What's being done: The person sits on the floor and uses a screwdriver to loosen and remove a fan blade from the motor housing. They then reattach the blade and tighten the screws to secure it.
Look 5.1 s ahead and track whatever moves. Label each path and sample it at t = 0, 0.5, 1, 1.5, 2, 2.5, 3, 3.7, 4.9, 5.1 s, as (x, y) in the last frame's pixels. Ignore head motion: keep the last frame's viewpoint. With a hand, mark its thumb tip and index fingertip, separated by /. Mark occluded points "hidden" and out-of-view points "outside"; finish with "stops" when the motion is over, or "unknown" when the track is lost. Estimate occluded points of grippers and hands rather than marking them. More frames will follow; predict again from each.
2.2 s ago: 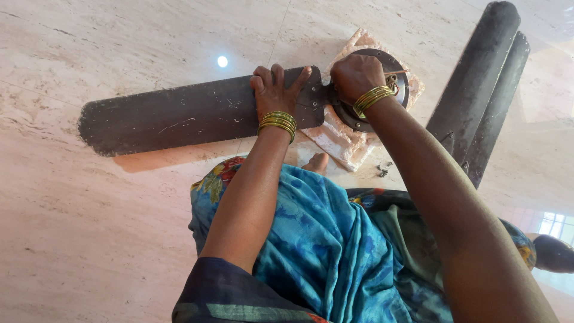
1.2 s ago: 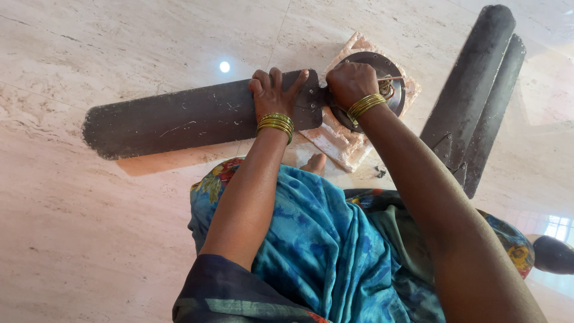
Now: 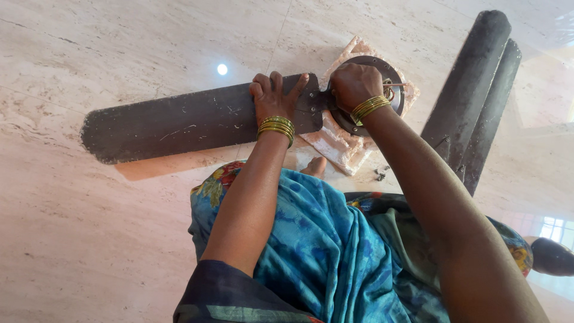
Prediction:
green-handled screwdriver: (391, 84) (390, 87) (393, 91) (393, 93) (399, 147) (439, 185) (441, 186) (371, 129) (387, 106) (386, 108)
small metal screw: hidden hidden hidden hidden hidden hidden (388, 172) (355, 116) hidden hidden
left hand: (281, 101)/(305, 73) (282, 102)/(305, 73) (281, 103)/(305, 73) (282, 101)/(306, 74) (273, 121)/(305, 74) (281, 142)/(309, 74) (276, 126)/(309, 75) (274, 120)/(305, 77) (273, 115)/(302, 74) (274, 114)/(302, 75)
right hand: (340, 86)/(341, 91) (338, 85)/(334, 90) (336, 86)/(336, 86) (334, 89)/(340, 89) (390, 151)/(390, 149) (394, 168)/(388, 164) (395, 169)/(389, 169) (359, 127)/(357, 119) (334, 105)/(339, 106) (335, 106)/(338, 107)

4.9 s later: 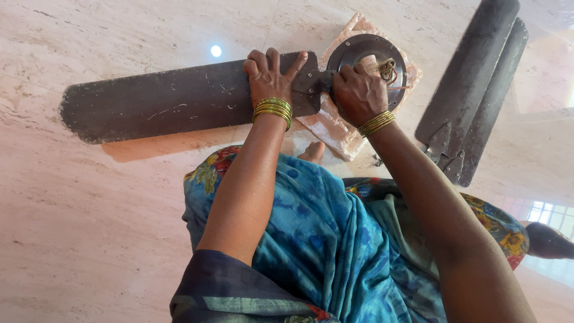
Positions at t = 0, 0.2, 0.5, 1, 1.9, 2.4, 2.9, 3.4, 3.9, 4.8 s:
green-handled screwdriver: (395, 88) (393, 91) (394, 92) (396, 94) (397, 94) (395, 93) (391, 98) (363, 90) (405, 103) (385, 83)
left hand: (272, 94)/(305, 50) (273, 93)/(305, 50) (274, 89)/(305, 51) (275, 90)/(305, 49) (275, 88)/(306, 50) (274, 85)/(305, 50) (274, 87)/(304, 50) (275, 81)/(304, 53) (269, 95)/(303, 56) (267, 96)/(301, 59)
right hand: (338, 85)/(343, 86) (339, 86)/(342, 88) (340, 87)/(344, 88) (337, 85)/(340, 85) (338, 85)/(340, 86) (335, 85)/(342, 87) (330, 90)/(336, 87) (344, 84)/(351, 81) (394, 108)/(401, 77) (375, 84)/(387, 63)

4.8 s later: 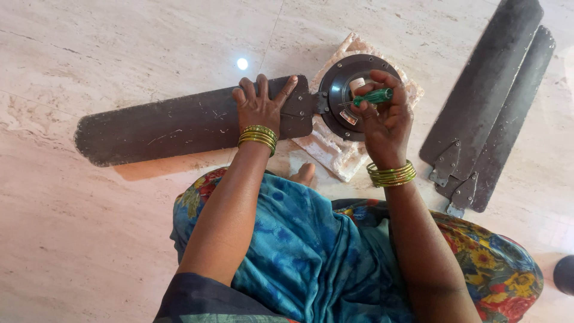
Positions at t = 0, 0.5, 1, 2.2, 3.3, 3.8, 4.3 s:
green-handled screwdriver: (370, 98) (351, 103) (344, 104) (343, 103) (334, 103) stops
right hand: (361, 100)/(370, 78) (348, 110)/(355, 88) (340, 111)/(349, 93) (337, 108)/(350, 87) (339, 103)/(338, 80) stops

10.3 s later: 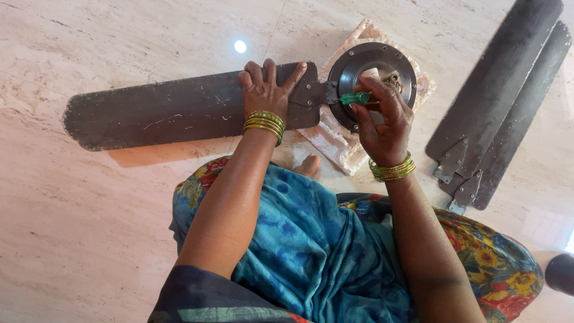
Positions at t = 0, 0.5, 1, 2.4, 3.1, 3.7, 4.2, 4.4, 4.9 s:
right hand: (355, 104)/(358, 82) (358, 101)/(353, 86) (358, 101)/(355, 87) (363, 102)/(353, 93) (362, 101)/(354, 91) (354, 109)/(347, 102) (356, 101)/(354, 85) (361, 99)/(358, 81) (355, 102)/(353, 85)

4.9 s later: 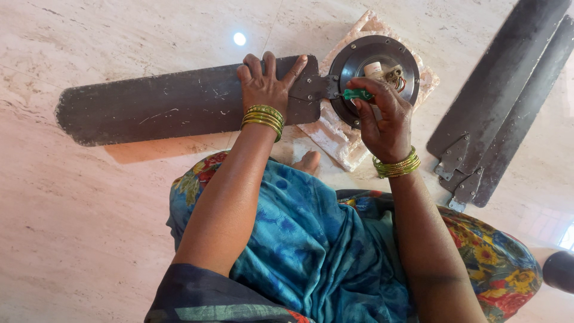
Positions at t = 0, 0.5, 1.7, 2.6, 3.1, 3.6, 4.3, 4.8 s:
right hand: (357, 99)/(355, 82) (360, 98)/(359, 71) (347, 101)/(347, 78) (349, 104)/(346, 82) (349, 99)/(355, 83) (349, 92)/(362, 83) (355, 99)/(355, 77) (351, 100)/(367, 91)

